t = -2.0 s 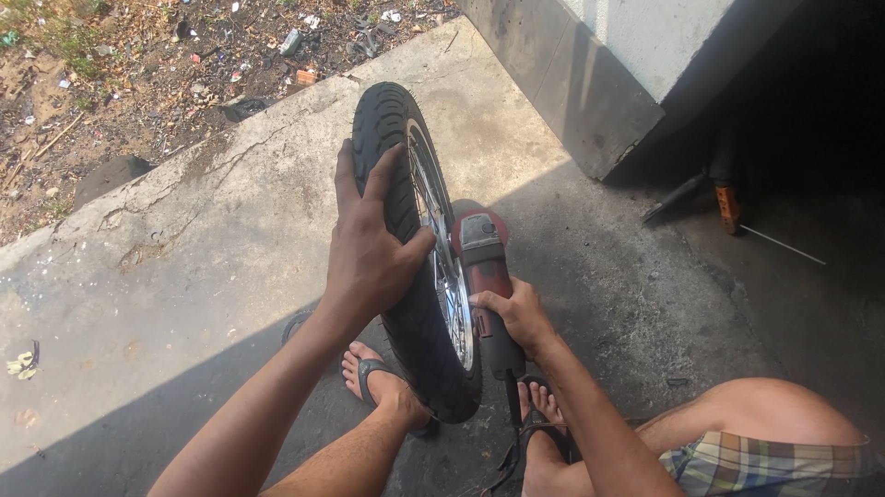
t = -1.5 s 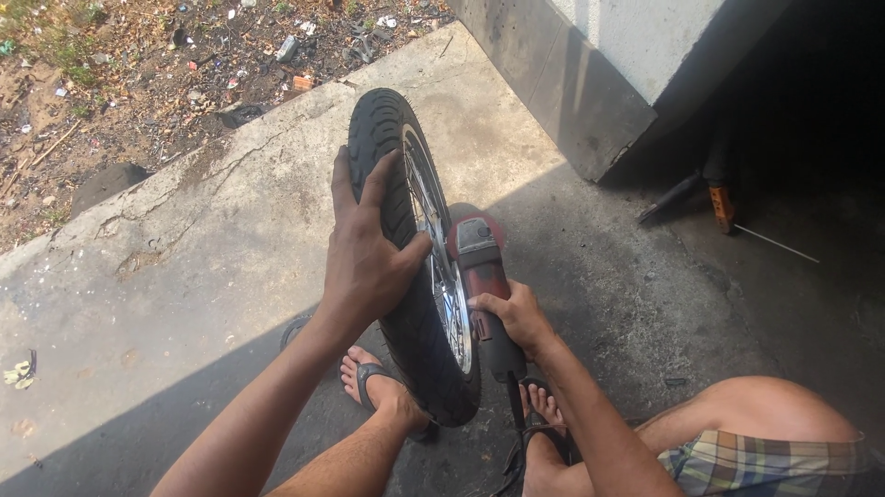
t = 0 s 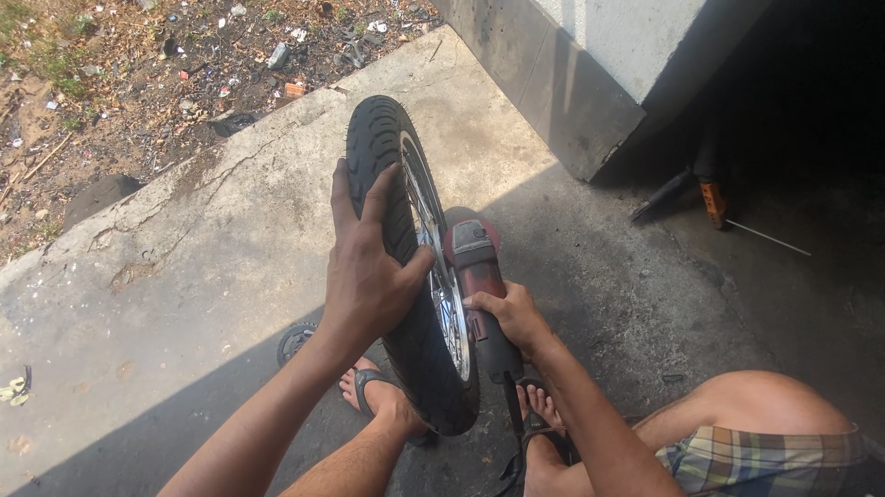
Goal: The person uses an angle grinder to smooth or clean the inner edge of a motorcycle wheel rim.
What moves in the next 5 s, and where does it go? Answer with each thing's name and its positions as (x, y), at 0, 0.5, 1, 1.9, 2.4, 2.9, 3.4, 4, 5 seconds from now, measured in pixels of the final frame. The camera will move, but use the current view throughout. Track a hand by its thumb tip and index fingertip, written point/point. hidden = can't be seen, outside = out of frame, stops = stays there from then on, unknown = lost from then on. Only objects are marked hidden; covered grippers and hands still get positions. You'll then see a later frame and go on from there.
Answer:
left hand: (424, 251)/(384, 166) (427, 255)/(387, 170) (435, 265)/(397, 177) (418, 243)/(385, 155) (416, 241)/(382, 155) (413, 239)/(379, 152) (416, 237)/(385, 150) stops

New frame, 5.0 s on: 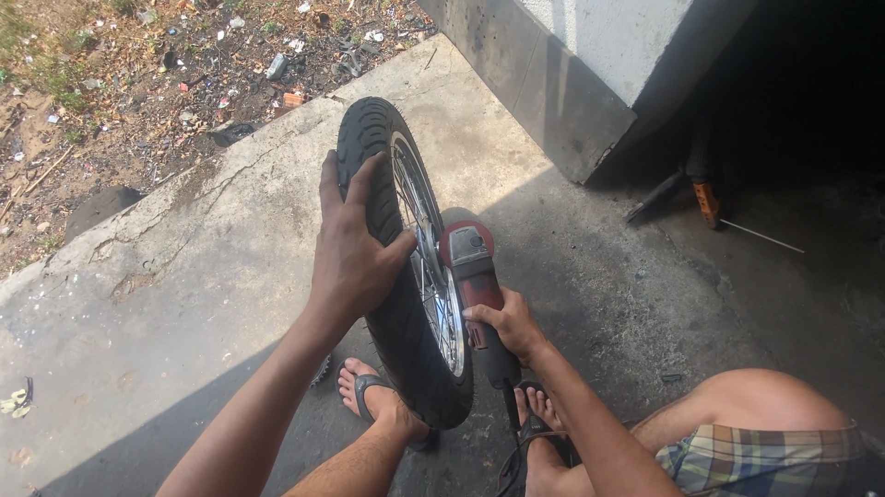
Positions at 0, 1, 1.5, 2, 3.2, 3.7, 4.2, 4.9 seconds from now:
spoked motorcycle wheel with black tire: (407, 264) (406, 287) (404, 279) (408, 281) stops
red and black angle grinder: (481, 298) (498, 286) (484, 299) (480, 304) (479, 303) (482, 300) (483, 299) (478, 305)
left hand: (409, 236)/(374, 153) (423, 292)/(361, 192) (411, 256)/(355, 159) (419, 260)/(363, 162) (417, 263)/(361, 167) stops
right hand: (470, 311)/(472, 300) (481, 297)/(485, 288) (469, 308)/(472, 306) (467, 312)/(471, 309) (464, 309)/(467, 308) (465, 307)/(468, 309) (468, 305)/(471, 307) (462, 310)/(469, 309)

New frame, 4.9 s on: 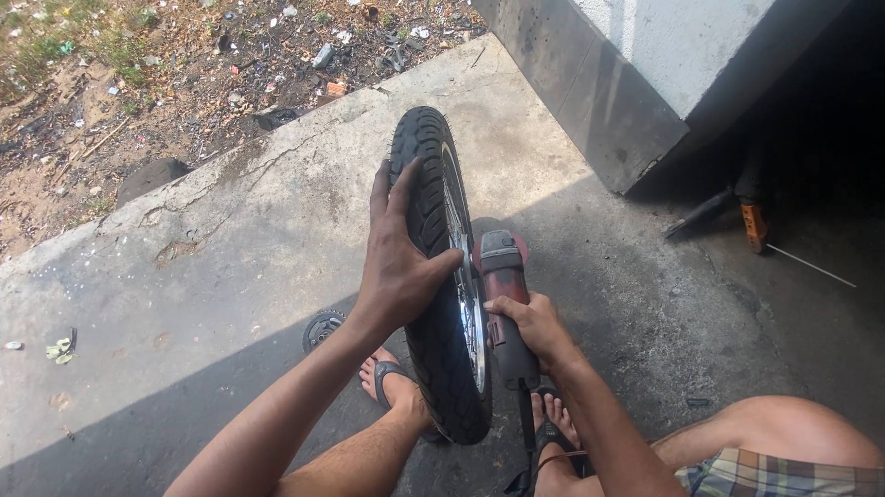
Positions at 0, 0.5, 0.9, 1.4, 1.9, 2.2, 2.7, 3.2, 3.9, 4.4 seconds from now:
left hand: (459, 256)/(416, 158) (462, 261)/(420, 164) (464, 266)/(420, 169) (469, 269)/(421, 173) (457, 255)/(412, 158) (456, 248)/(410, 152) (450, 241)/(407, 146) (447, 238)/(403, 142) stops

